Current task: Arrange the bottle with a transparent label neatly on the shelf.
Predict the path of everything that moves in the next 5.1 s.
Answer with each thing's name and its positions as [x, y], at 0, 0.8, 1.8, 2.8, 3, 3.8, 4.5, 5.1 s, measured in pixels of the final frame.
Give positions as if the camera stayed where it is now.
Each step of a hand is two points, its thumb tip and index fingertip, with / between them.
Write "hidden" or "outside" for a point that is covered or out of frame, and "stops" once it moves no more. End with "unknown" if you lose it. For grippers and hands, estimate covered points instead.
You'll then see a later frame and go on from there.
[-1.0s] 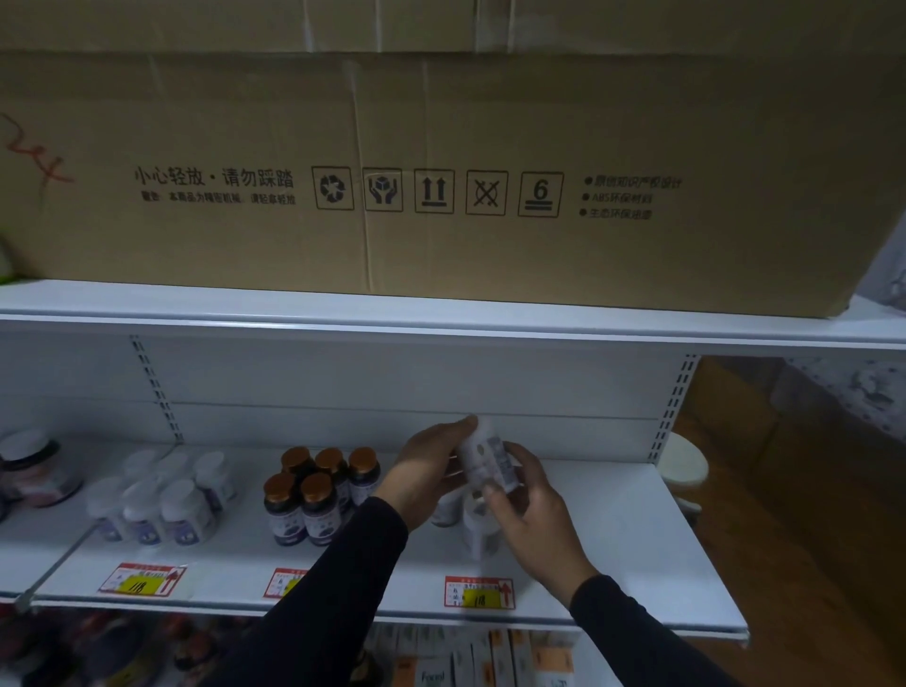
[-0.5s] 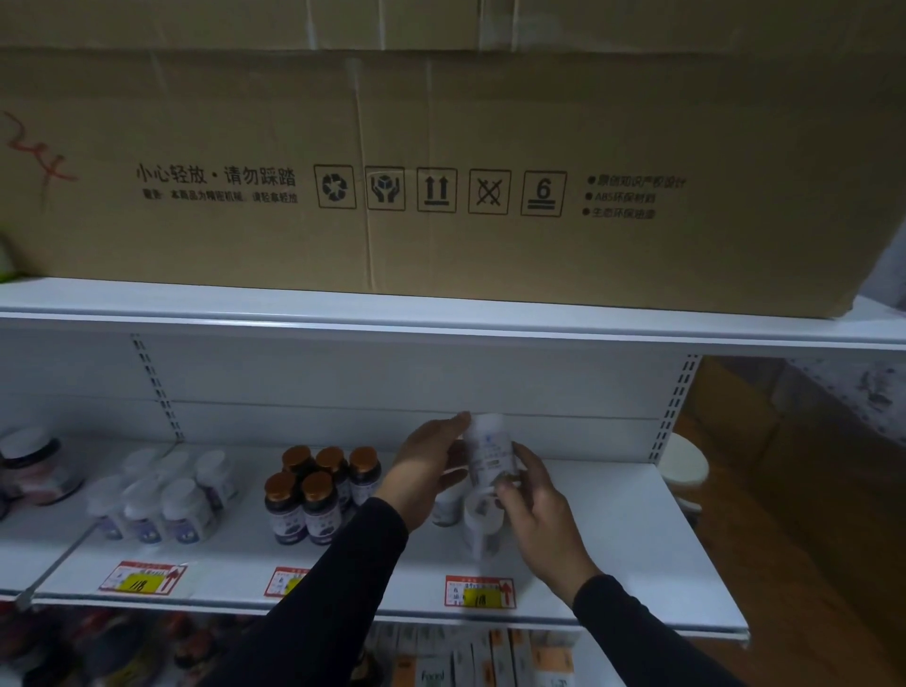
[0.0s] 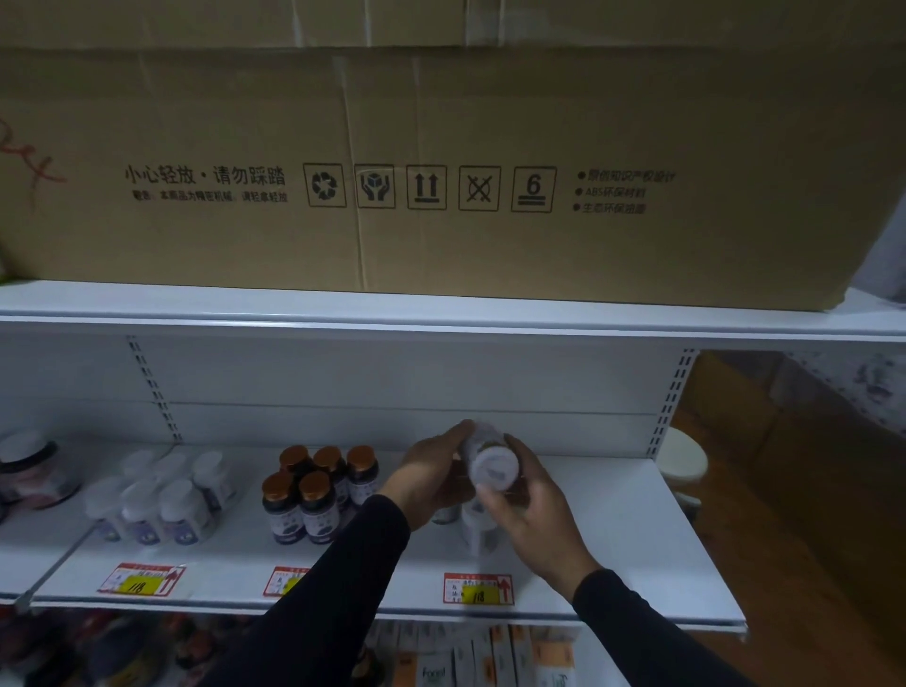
white bottle with transparent label: [490, 459] [497, 454] [481, 449] [481, 476] hidden hidden hidden hidden
white bottle with transparent label: hidden hidden [518, 485] [518, 485] [518, 485] [526, 463] [497, 463] [498, 464]
left hand: [472, 423]/[484, 451] [504, 480]/[496, 430] [490, 448]/[477, 417] [483, 463]/[479, 452] [517, 472]/[503, 447] [524, 436]/[518, 433] [487, 429]/[490, 427] [489, 425]/[489, 425]
right hand: [478, 484]/[488, 445] [485, 496]/[504, 442] [550, 518]/[570, 489] [545, 534]/[561, 535] [544, 535]/[559, 538] [557, 479]/[559, 463] [507, 482]/[511, 454] [506, 484]/[509, 451]

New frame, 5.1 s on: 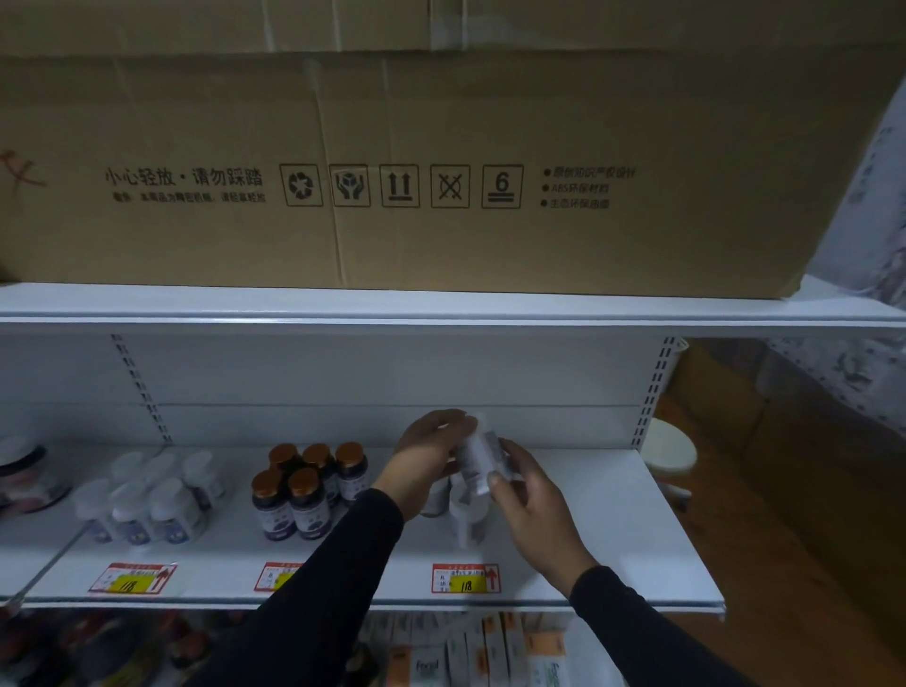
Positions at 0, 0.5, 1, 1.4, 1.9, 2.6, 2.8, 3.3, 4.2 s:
white bottle with transparent label: [481, 455] [484, 448] [486, 442] [485, 441] [483, 444] [492, 444] [493, 447] [507, 441] [507, 476]
left hand: [471, 418]/[472, 417] [471, 413]/[470, 408] [473, 409]/[465, 401] [470, 407]/[469, 408] [467, 412]/[474, 447] [493, 468]/[491, 424] [493, 467]/[492, 425] [445, 446]/[439, 422] [419, 550]/[396, 537]
right hand: [489, 474]/[492, 442] [485, 474]/[490, 439] [477, 478]/[494, 434] [489, 475]/[496, 436] [469, 475]/[484, 429] [482, 482]/[499, 424] [477, 474]/[492, 426] [488, 461]/[508, 423] [488, 489]/[508, 462]

